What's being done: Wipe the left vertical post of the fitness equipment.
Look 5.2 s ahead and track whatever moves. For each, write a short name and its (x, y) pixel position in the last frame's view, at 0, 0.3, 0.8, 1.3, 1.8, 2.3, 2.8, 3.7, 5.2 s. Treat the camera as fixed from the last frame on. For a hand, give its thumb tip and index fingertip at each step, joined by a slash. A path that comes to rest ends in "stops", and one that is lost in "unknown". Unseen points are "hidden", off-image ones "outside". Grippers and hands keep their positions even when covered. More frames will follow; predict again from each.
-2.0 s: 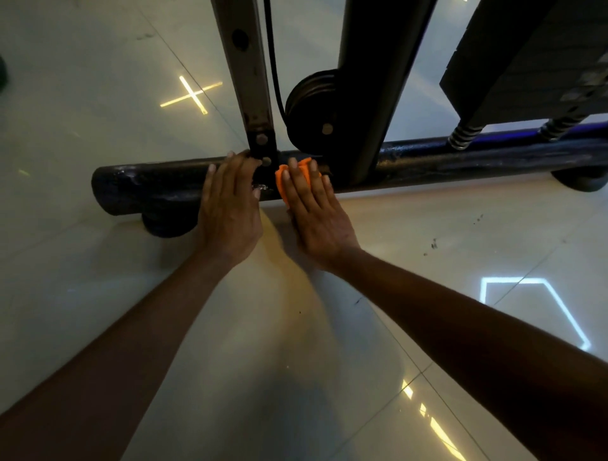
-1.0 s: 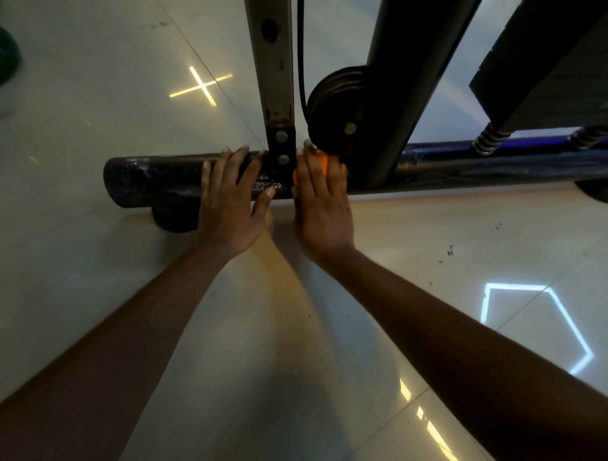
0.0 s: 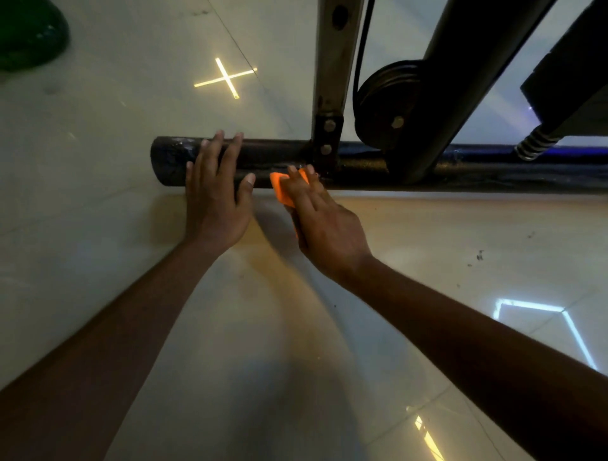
orange cleaning cloth: (287, 185) (275, 159) (259, 156) (243, 155) (212, 149) (193, 154) (182, 156) (267, 156) (345, 168)
left hand: (247, 175)/(234, 132) (227, 169)/(214, 133) (222, 178)/(171, 134) (165, 168)/(164, 154) (115, 148)/(165, 154) (68, 137)/(160, 159) (61, 135)/(162, 161) (172, 153)/(167, 147) (288, 175)/(278, 134)
right hand: (301, 216)/(292, 169) (301, 190)/(279, 147) (268, 185)/(262, 142) (248, 179)/(238, 132) (217, 175)/(209, 131) (190, 177)/(191, 130) (188, 178)/(181, 131) (279, 191)/(264, 135) (328, 199)/(332, 156)

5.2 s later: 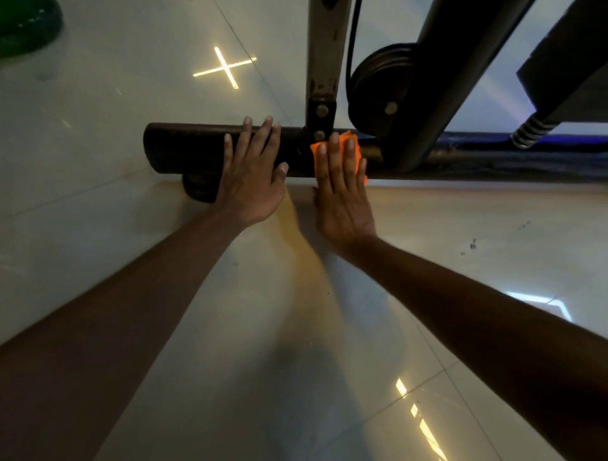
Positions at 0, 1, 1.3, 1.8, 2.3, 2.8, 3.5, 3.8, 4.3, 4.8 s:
orange cleaning cloth: (338, 155) (342, 148) (369, 178) (467, 157) (462, 133) (458, 138) (480, 150) (518, 175) (536, 157) (559, 156)
left hand: (282, 162)/(272, 120) (308, 169)/(305, 125) (328, 194)/(307, 151) (439, 159)/(472, 100) (421, 158)/(456, 109) (423, 163)/(450, 113) (424, 169)/(457, 115) (465, 190)/(485, 144) (496, 157)/(495, 128) (491, 147)/(496, 120)
right hand: (322, 186)/(326, 142) (351, 176)/(350, 131) (370, 199)/(378, 151) (463, 163)/(486, 125) (443, 154)/(468, 118) (447, 169)/(463, 126) (472, 171)/(495, 125) (519, 185)/(533, 152) (520, 165)/(562, 138) (535, 164)/(584, 144)

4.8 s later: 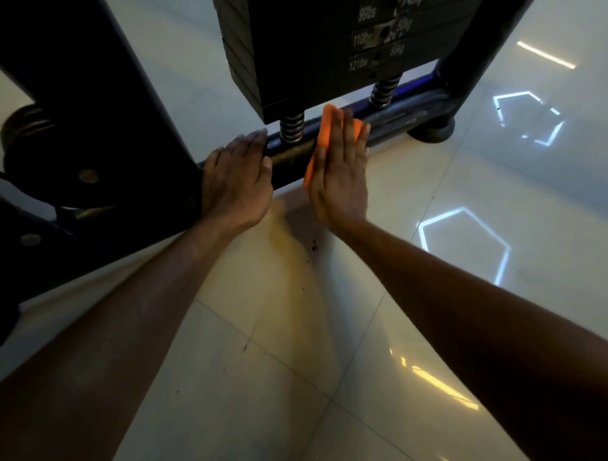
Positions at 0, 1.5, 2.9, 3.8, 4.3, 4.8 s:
orange cleaning cloth: (333, 135) (347, 125) (416, 129) (408, 103) (410, 95) (424, 94)
left hand: (264, 154)/(258, 124) (299, 160)/(275, 130) (349, 199)/(339, 161) (344, 146)/(343, 101) (369, 127)/(358, 95) (374, 129)/(360, 96)
right hand: (318, 151)/(345, 116) (343, 138)/(354, 99) (413, 132)/(414, 96) (399, 115)/(425, 86) (393, 119)/(406, 82) (419, 113)/(433, 68)

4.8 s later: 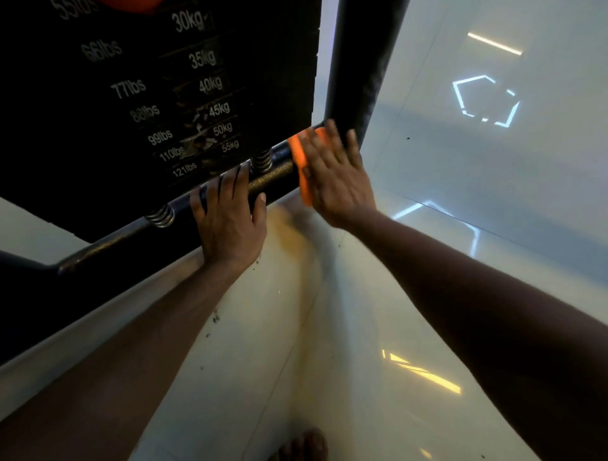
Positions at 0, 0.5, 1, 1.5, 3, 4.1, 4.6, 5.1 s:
orange cleaning cloth: (305, 155) (316, 143) (290, 154) (307, 146) (313, 144) (317, 236) hidden hidden
left hand: (258, 195)/(239, 163) (258, 194)/(238, 161) (257, 195)/(239, 161) (255, 197)/(238, 160) (255, 199)/(238, 160) (249, 275)/(240, 232) unknown
right hand: (303, 173)/(309, 129) (319, 164)/(318, 119) (280, 180)/(283, 142) (304, 155)/(309, 124) (299, 163)/(312, 130) (315, 256)/(318, 203) unknown

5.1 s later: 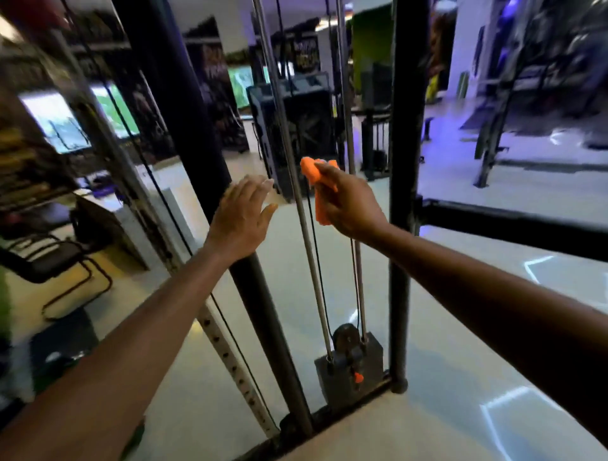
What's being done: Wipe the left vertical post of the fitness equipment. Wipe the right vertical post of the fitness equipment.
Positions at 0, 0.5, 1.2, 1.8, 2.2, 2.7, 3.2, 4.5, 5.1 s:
orange cleaning cloth: (317, 181) outside outside outside outside outside outside outside outside
left hand: (273, 203)/(269, 180) outside outside outside outside outside outside outside outside
right hand: (319, 186)/(316, 160) outside outside outside outside outside outside outside outside

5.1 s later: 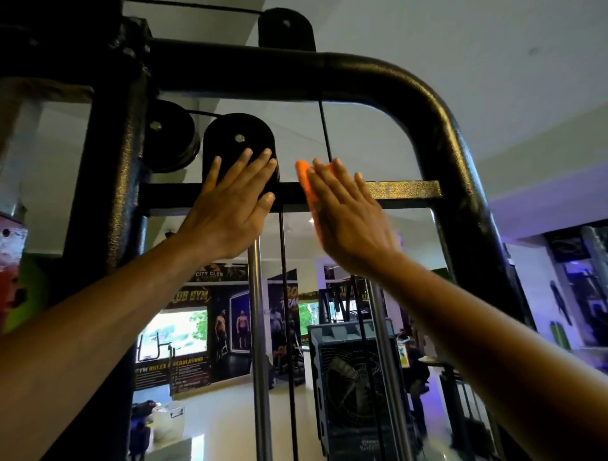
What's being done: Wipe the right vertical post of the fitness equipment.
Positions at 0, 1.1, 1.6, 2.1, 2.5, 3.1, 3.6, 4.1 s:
orange cleaning cloth: (310, 183) (373, 178) (394, 177) (403, 180) (404, 174) (477, 168) (476, 156) (469, 142)
left hand: (270, 191)/(271, 154) (317, 200)/(311, 165) (358, 198)/(351, 164) (361, 198)/(352, 167) (361, 196)/(353, 166) (409, 204)/(405, 173) (441, 155)/(427, 143) (420, 107)/(430, 130)
right hand: (314, 206)/(316, 167) (369, 202)/(371, 162) (397, 197)/(399, 161) (400, 187)/(405, 158) (389, 190)/(390, 163) (482, 182)/(467, 157) (460, 177)/(469, 142) (445, 167)/(458, 126)

